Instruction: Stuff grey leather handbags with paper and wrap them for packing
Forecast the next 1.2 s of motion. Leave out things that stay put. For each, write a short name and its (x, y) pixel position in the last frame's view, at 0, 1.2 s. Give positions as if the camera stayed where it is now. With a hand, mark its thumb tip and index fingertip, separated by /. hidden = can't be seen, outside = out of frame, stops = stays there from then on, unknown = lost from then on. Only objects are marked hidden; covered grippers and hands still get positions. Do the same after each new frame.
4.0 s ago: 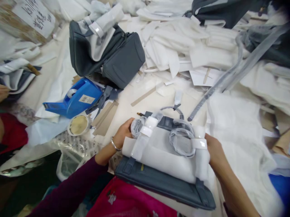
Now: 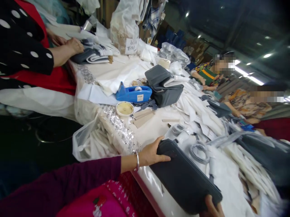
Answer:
grey leather handbag with wrapped straps: (189, 168) (182, 167)
left hand: (171, 161)/(165, 138) (175, 147)/(179, 141)
right hand: (204, 195)/(208, 179) (199, 172)/(201, 171)

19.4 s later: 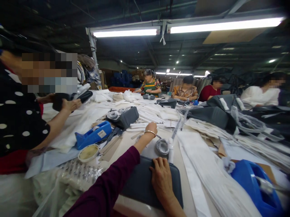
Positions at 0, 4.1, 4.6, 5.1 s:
left hand: (159, 133)/(158, 131) (146, 131)/(145, 129) (148, 133)/(148, 130) (149, 132)/(147, 128)

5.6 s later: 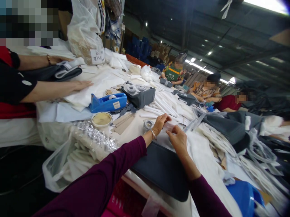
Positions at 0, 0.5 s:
small translucent wrapping piece: (169, 127) (161, 149)
left hand: (166, 114)/(170, 120) (168, 134)/(171, 136)
right hand: (168, 129)/(170, 132) (165, 153)/(160, 156)

